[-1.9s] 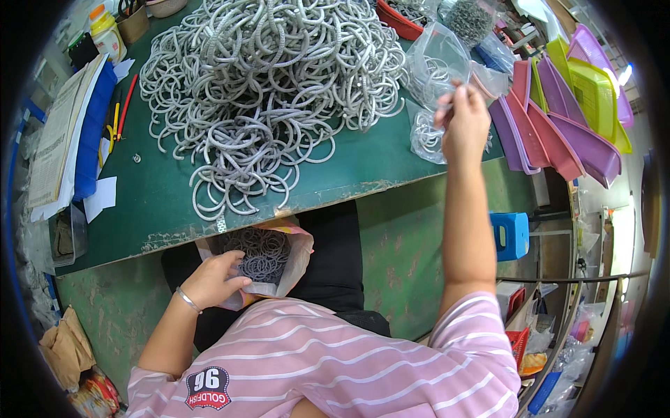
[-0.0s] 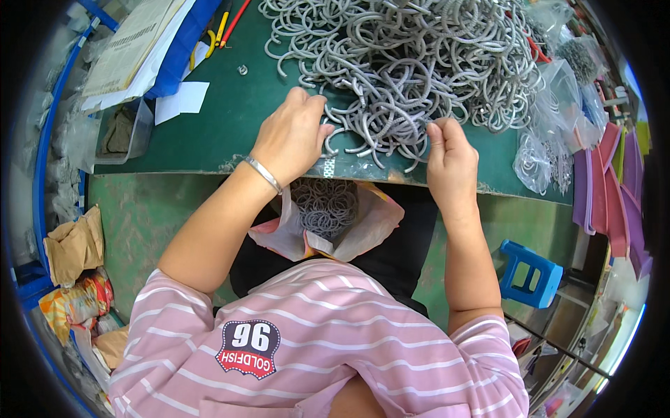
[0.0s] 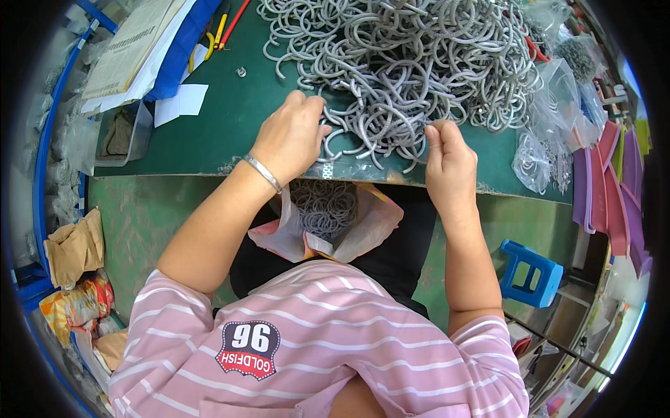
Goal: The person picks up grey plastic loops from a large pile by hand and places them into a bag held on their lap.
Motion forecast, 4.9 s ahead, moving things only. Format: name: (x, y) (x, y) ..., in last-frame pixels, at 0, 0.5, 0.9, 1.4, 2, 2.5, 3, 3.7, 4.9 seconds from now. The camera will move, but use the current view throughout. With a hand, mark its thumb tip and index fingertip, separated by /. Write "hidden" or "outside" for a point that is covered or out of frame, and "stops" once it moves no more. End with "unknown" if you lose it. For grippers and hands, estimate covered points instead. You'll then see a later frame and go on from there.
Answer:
grey plastic loop: (327, 115) (317, 109) (291, 112) hidden hidden hidden hidden hidden hidden
grey plastic loop: (425, 141) (428, 129) (444, 158) hidden hidden hidden hidden hidden hidden
grey plastic loop: hidden hidden hidden hidden (395, 106) (448, 70) (441, 131) (441, 131) hidden
small bunch of grey plastic loops: hidden hidden hidden hidden hidden hidden (390, 154) (397, 166) (439, 154)
grey plastic loop: hidden hidden hidden hidden hidden hidden hidden (357, 170) (358, 194)
left hand: (325, 127)/(319, 105) (310, 87)/(304, 91) (285, 90)/(283, 90) (292, 50)/(296, 39) (351, 117)/(331, 128) (344, 63)/(321, 69) (330, 93)/(313, 112) (328, 127)/(331, 130) (355, 211)/(349, 186)
right hand: (428, 129)/(430, 128) (428, 120)/(429, 121) (455, 140)/(443, 149) (391, 137)/(402, 127) (403, 122)/(412, 119) (462, 79)/(458, 77) (388, 152)/(398, 148) (411, 164)/(408, 150) (442, 162)/(444, 160)

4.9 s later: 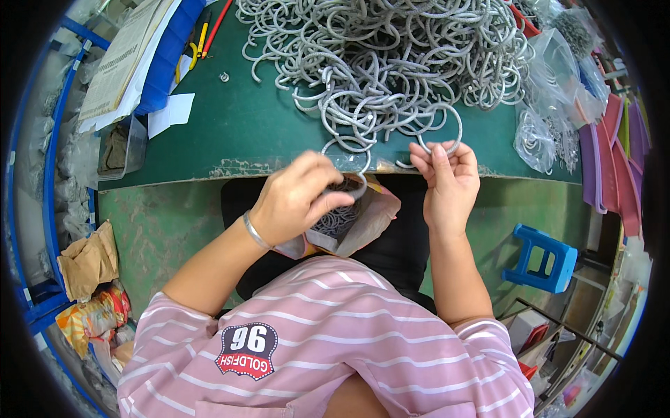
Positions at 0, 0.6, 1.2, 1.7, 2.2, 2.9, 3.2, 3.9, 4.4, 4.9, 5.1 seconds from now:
small bunch of grey plastic loops: (431, 138) (409, 169) (417, 142) (425, 146) (412, 144) (446, 127) (366, 191) hidden hidden hidden hidden
tangled clump of grey plastic loops: hidden hidden (355, 108) (354, 112) (348, 106) (339, 99) (339, 100) (336, 98) (339, 100) (349, 103) (347, 104)
left hand: (347, 204)/(337, 179) (335, 175)/(346, 144) (316, 211)/(321, 190) (329, 144)/(322, 139) (322, 117)/(307, 118) (307, 97)/(302, 120) (292, 84)/(300, 104) (293, 99)/(298, 107) (290, 88)/(298, 98) (351, 150)/(343, 145) (325, 115)/(325, 118)
right hand: (435, 146)/(438, 144) (404, 139)/(415, 119) (417, 127)/(416, 115) (437, 142)/(436, 137) (410, 136)/(409, 125) (463, 108)/(446, 103) (378, 180)/(368, 172) (433, 139)/(432, 129) (347, 185)/(347, 175) (375, 141)/(376, 123) (395, 130)/(402, 122)

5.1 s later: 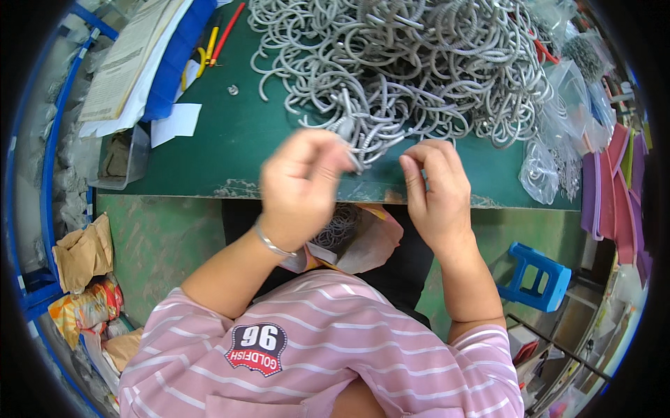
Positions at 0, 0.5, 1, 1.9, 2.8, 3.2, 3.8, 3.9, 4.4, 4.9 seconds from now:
tangled clump of grey plastic loops: (361, 131) (375, 103) (350, 133) (360, 123) (367, 126) (357, 133) (352, 97) (351, 104) (374, 116) (388, 111)
small bunch of grey plastic loops: hidden (450, 146) (433, 149) (394, 200) hidden hidden hidden hidden hidden hidden
left hand: (340, 145)/(339, 147) (398, 137)/(394, 126) (322, 145)/(317, 143) (338, 146)/(326, 119) (351, 125)/(346, 120) (344, 111)/(333, 116) (331, 49)/(325, 67) (327, 62)/(324, 67) (349, 137)/(335, 104) (349, 135)/(336, 133)
right hand: (407, 161)/(415, 154) (460, 156)/(461, 158) (455, 134)/(453, 129) (407, 213)/(409, 202) (372, 158)/(390, 157) (368, 122)/(371, 107) (381, 84)/(386, 84) (370, 115)/(378, 116) (401, 107)/(406, 103) (412, 86)/(417, 83)

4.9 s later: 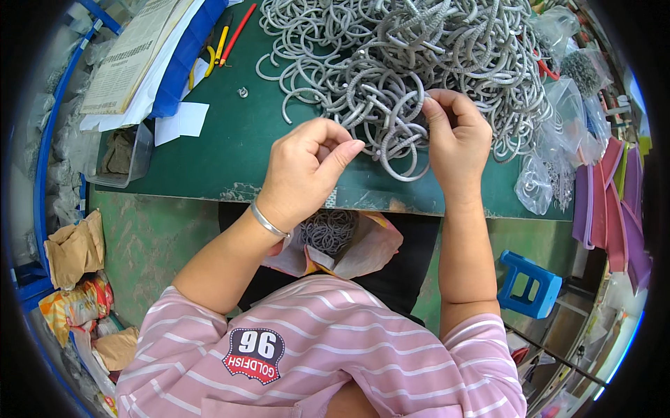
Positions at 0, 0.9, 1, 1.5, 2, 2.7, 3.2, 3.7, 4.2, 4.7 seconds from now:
tangled clump of grey plastic loops: (393, 123) (382, 123) (383, 125) (377, 135) (348, 89) (350, 118) (370, 116) (377, 126) (394, 139) (394, 139)
small bunch of grey plastic loops: hidden hidden hidden hidden hidden hidden hidden hidden (455, 155) (456, 190)
left hand: (358, 147)/(346, 145) (383, 92)/(376, 86) (385, 93)/(379, 84) (364, 150)/(371, 118) (337, 113)/(326, 111) (317, 141)/(312, 130) (333, 113)/(331, 111) (299, 105)/(311, 89) (307, 126)/(308, 123) (301, 175)/(292, 130)
right hand: (420, 102)/(425, 99) (385, 125)/(397, 118) (389, 127)/(400, 119) (381, 144)/(395, 144) (356, 118)/(361, 115) (372, 143)/(376, 127) (406, 102)/(407, 105) (414, 130)/(410, 127) (479, 142)/(468, 145) (455, 178)/(458, 176)

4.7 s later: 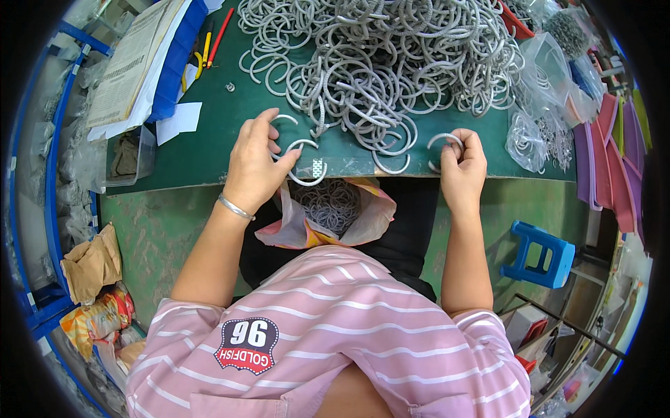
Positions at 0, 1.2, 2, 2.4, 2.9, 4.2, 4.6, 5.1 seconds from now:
small bunch of grey plastic loops: (444, 153) (426, 156) (355, 169) (342, 216) hidden hidden hidden hidden
small bunch of grey plastic loops: (301, 159) (375, 139) (312, 165) (328, 216) hidden hidden hidden hidden
small bunch of grey plastic loops: hidden hidden hidden hidden hidden (385, 109) (360, 121) (400, 101)
left hand: (291, 153)/(278, 113) (358, 158)/(375, 149) (311, 153)/(319, 140) (319, 220)/(329, 203) (315, 175)/(318, 156) (313, 155)/(308, 141) (321, 147)/(312, 127) (288, 78)/(302, 44)
right hand: (441, 141)/(444, 138) (429, 145)/(424, 129) (352, 186)/(354, 164) (353, 225)/(348, 215) (335, 158)/(356, 114) (391, 133)/(393, 129) (375, 136)/(379, 129) (407, 128)/(412, 133)

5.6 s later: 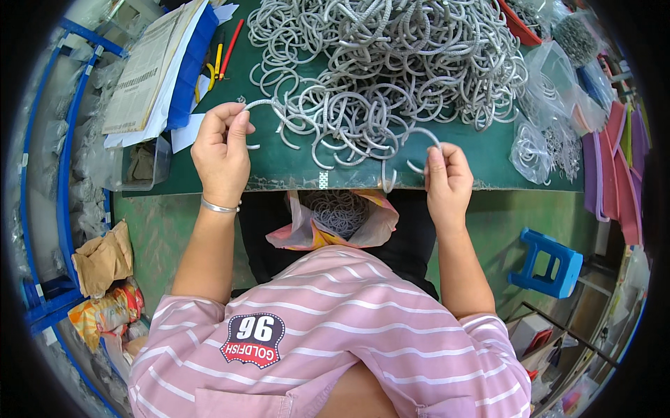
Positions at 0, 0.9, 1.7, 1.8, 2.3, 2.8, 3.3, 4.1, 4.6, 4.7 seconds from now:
small bunch of grey plastic loops: (412, 154) (444, 152) (328, 231) hidden hidden hidden hidden hidden hidden hidden
grey plastic loop: (262, 123) (290, 139) hidden hidden hidden hidden hidden hidden hidden hidden
small bunch of grey plastic loops: hidden hidden hidden hidden (359, 130) (398, 144) (374, 154) (355, 106) (344, 123) (336, 133)
small bunch of grey plastic loops: hidden hidden (292, 135) (292, 135) (292, 135) (311, 146) (297, 138) (301, 133) (306, 143) (314, 133)
left hand: (247, 114)/(246, 110) (277, 147)/(274, 139) (321, 234)/(325, 216) (321, 230)/(327, 215) (303, 191)/(304, 179) (304, 140)/(297, 130) (275, 130)/(276, 126) (291, 127)/(290, 125) (305, 146)/(305, 132) (313, 147)/(316, 135)
right hand: (430, 148)/(427, 151) (458, 144)/(457, 140) (336, 224)/(339, 220) (348, 166)/(354, 150) (372, 117)/(375, 114) (412, 147)/(410, 139) (396, 161)/(381, 144) (367, 113)/(372, 106) (360, 134)/(374, 134) (343, 148)/(348, 143)

